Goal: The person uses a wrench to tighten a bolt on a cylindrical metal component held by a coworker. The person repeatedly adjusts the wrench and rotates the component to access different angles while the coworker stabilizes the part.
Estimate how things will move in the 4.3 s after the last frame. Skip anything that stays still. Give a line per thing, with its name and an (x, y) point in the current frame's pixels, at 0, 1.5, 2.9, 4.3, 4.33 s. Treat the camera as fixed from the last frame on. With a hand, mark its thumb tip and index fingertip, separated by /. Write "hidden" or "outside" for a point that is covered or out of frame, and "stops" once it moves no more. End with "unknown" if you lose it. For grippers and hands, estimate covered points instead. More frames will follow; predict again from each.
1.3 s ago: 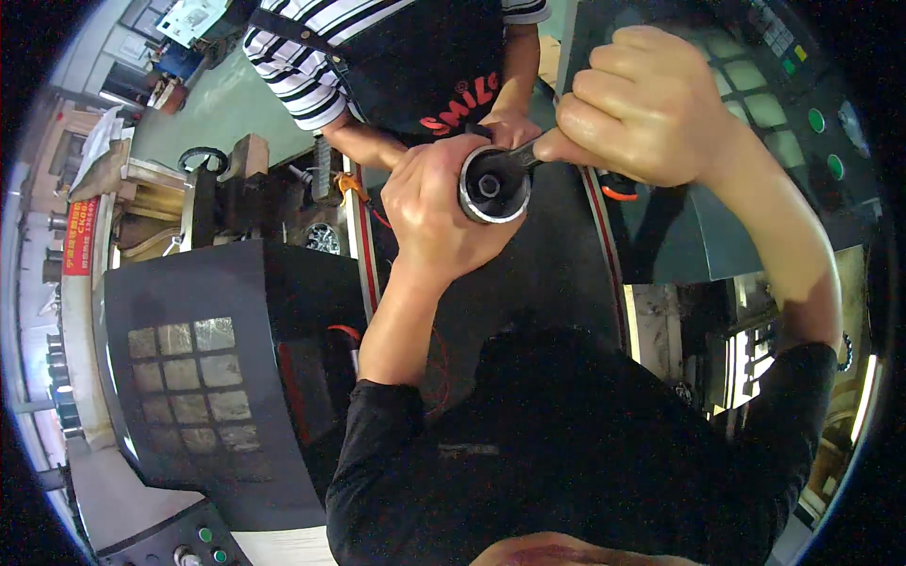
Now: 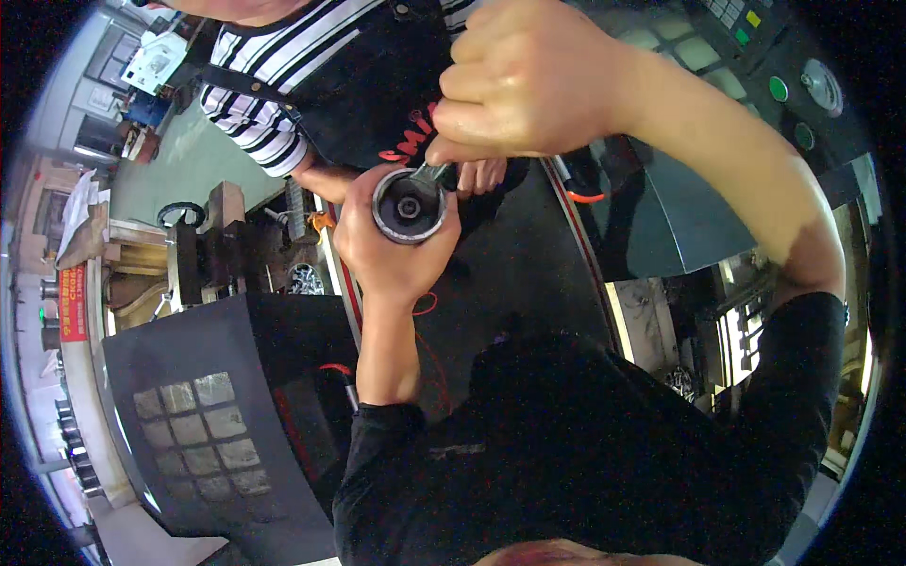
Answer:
cylindrical metal component: (409, 205) (419, 179) (433, 209) (417, 230) (407, 233)
open-end wrench: (440, 166) (443, 146) (471, 189) (451, 208) (475, 209)
left hand: (446, 193)/(393, 166) (441, 168)/(399, 145) (483, 191)/(430, 172) (463, 220)/(410, 194) (464, 224)/(409, 193)
right hand: (452, 146)/(505, 102) (471, 133)/(507, 98) (508, 200)/(543, 179) (504, 239)/(523, 169) (521, 240)/(556, 168)

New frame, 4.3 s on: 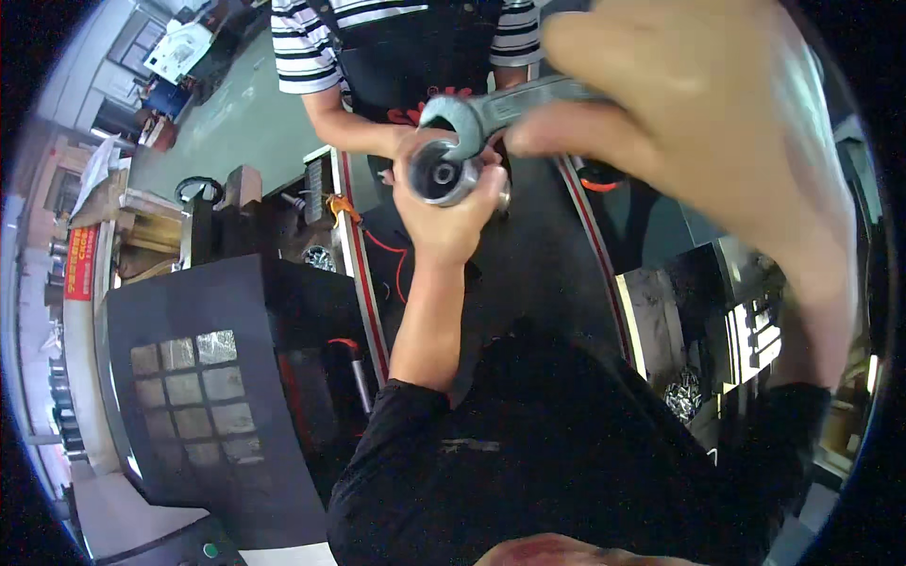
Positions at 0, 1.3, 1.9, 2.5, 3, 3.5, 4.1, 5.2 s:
cylindrical metal component: (446, 173) (495, 209) (604, 219) (624, 268) (571, 217) (547, 185) (542, 163) (464, 125)
open-end wrench: (527, 102) (594, 244) (664, 242) (653, 235) (644, 231) (606, 146) (592, 106) (532, 109)
left hand: (500, 168)/(451, 138) (446, 223)/(458, 141) (610, 248)/(549, 98) (627, 340)/(607, 150) (577, 209)/(532, 143) (508, 170)/(529, 174) (548, 183)/(509, 160) (487, 243)/(478, 230)
right hand: (564, 131)/(590, 72) (510, 276)/(533, 178) (641, 263)/(605, 208) (660, 274)/(580, 232) (613, 233)/(595, 204) (563, 154)/(579, 156) (580, 120)/(574, 143) (536, 124)/(534, 105)

